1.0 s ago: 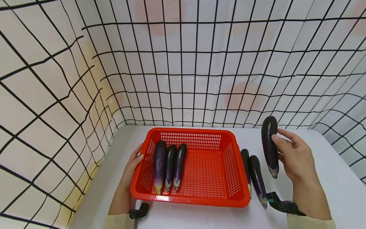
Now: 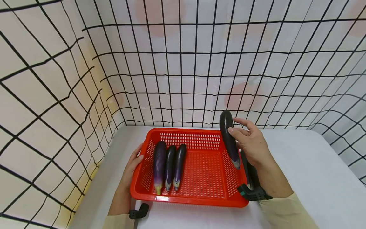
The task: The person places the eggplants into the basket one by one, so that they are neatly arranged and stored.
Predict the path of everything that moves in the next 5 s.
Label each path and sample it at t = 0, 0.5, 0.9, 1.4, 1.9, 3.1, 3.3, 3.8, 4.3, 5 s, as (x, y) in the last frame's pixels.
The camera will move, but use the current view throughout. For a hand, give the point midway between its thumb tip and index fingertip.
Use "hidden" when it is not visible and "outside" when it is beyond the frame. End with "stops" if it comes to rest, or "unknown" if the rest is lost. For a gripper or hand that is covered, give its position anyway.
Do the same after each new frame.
dark purple eggplant: (229, 139) (203, 150) (195, 155) (191, 163) (189, 167) stops
right hand: (233, 124) (207, 133) (198, 139) (194, 146) (194, 150) (194, 151) (194, 151) (194, 150) (198, 143) (215, 135)

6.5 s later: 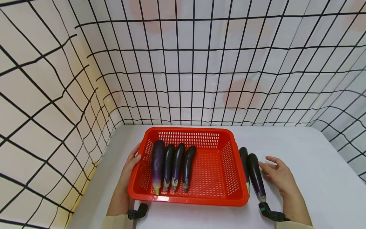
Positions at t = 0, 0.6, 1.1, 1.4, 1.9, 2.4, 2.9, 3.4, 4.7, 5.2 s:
dark purple eggplant with grey-green cap: (256, 177) (255, 177) (257, 178) (260, 177) (261, 175) (262, 171) (265, 166) (261, 162) (222, 147) (207, 148)
right hand: (265, 159) (259, 160) (261, 160) (265, 159) (268, 159) (270, 155) (272, 151) (270, 145) (233, 123) (218, 126)

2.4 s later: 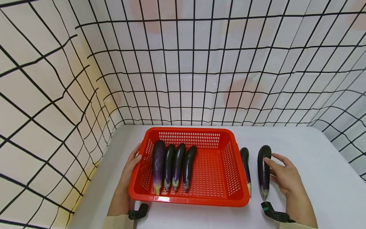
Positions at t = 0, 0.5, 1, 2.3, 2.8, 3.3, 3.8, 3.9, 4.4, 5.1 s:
dark purple eggplant with grey-green cap: (264, 172) (266, 166) (263, 163) (227, 144) (213, 146) (204, 151) (201, 161) (201, 162) (200, 167) (199, 169)
right hand: (271, 155) (273, 151) (271, 145) (234, 123) (218, 126) (207, 133) (203, 142) (203, 143) (203, 149) (203, 151)

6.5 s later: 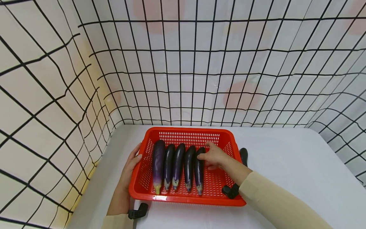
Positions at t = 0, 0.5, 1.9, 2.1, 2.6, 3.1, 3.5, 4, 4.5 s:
purple eggplant with pale green cap: (244, 158) (244, 158) (244, 158) (244, 158) (244, 158) (251, 169) stops
right hand: (203, 151) (205, 148) (247, 129) (251, 138) (250, 152) (249, 154) (247, 155) (248, 155) (252, 153)

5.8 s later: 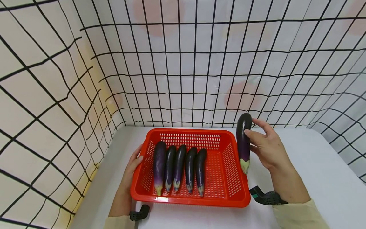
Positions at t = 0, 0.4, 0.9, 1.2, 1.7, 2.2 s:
purple eggplant with pale green cap: (243, 143) (228, 146) (211, 152) (210, 159) (210, 167) (210, 170)
right hand: (251, 124) (234, 126) (216, 132) (213, 139) (211, 148) (212, 151)

